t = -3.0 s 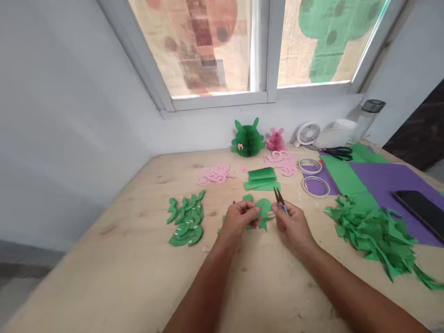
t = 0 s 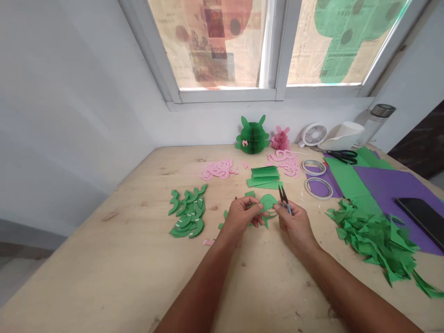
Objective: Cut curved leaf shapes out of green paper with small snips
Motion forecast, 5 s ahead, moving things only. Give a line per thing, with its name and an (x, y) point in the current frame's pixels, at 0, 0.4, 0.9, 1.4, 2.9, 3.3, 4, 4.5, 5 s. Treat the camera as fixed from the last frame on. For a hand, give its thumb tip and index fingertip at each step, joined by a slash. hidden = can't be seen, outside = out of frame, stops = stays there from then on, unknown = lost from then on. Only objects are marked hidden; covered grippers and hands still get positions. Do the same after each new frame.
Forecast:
small thread snips: (285, 199) (283, 200) (272, 210) (272, 213) (271, 213) (271, 212) (269, 210) stops
folded green paper piece: (267, 203) (265, 203) (255, 195) (256, 195) (256, 196) stops
left hand: (268, 206)/(261, 208) (268, 206)/(259, 209) (259, 199)/(253, 203) (259, 201)/(253, 204) (259, 201)/(253, 205) (259, 201)/(253, 205) (259, 202)/(252, 206) stops
right hand: (273, 204)/(277, 210) (273, 204)/(276, 211) (272, 204)/(266, 217) (271, 204)/(266, 219) (271, 203)/(266, 219) (271, 204)/(267, 220) stops

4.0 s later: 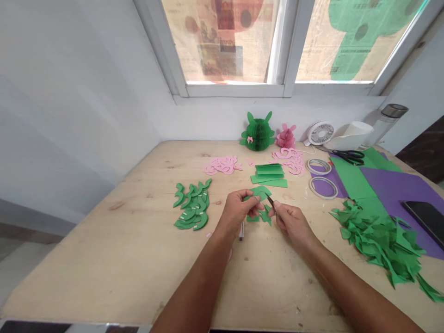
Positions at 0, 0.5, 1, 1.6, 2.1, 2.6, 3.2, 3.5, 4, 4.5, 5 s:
small thread snips: (273, 207) (272, 207) (271, 207) (270, 206) (268, 209) (268, 210) (269, 207) (284, 200) (289, 197) (273, 204) (270, 205)
folded green paper piece: (261, 192) (259, 194) (259, 195) (258, 196) (256, 198) (256, 199) (254, 196) (269, 200) (273, 200) (260, 191) (260, 194)
left hand: (264, 198)/(257, 202) (262, 201)/(256, 203) (261, 200)/(255, 204) (260, 202)/(256, 207) (258, 205)/(251, 207) (256, 207)/(250, 208) (254, 198)/(247, 202) (271, 203)/(263, 206) (271, 204)/(265, 206) (261, 194)/(258, 196) (262, 195)/(259, 197)
right hand: (275, 201)/(271, 217) (273, 202)/(270, 218) (272, 203)/(271, 219) (272, 204)/(270, 221) (271, 206)/(270, 224) (269, 208)/(269, 225) (272, 206)/(268, 223) (274, 204)/(275, 210) (278, 200)/(283, 209) (275, 203)/(268, 215) (272, 204)/(266, 218)

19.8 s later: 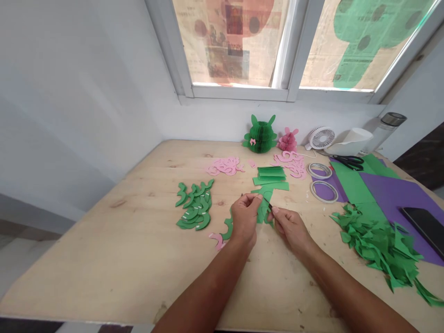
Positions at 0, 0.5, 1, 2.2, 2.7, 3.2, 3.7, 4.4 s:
small thread snips: (271, 207) (271, 208) (271, 208) (273, 209) (273, 209) (274, 209) (273, 208) (287, 197)
right hand: (273, 208)/(269, 222) (273, 207)/(270, 223) (273, 208)/(270, 223) (274, 207)/(274, 223) (274, 208)/(280, 225) (274, 208)/(278, 226) (274, 207)/(273, 224) (284, 202)/(277, 208)

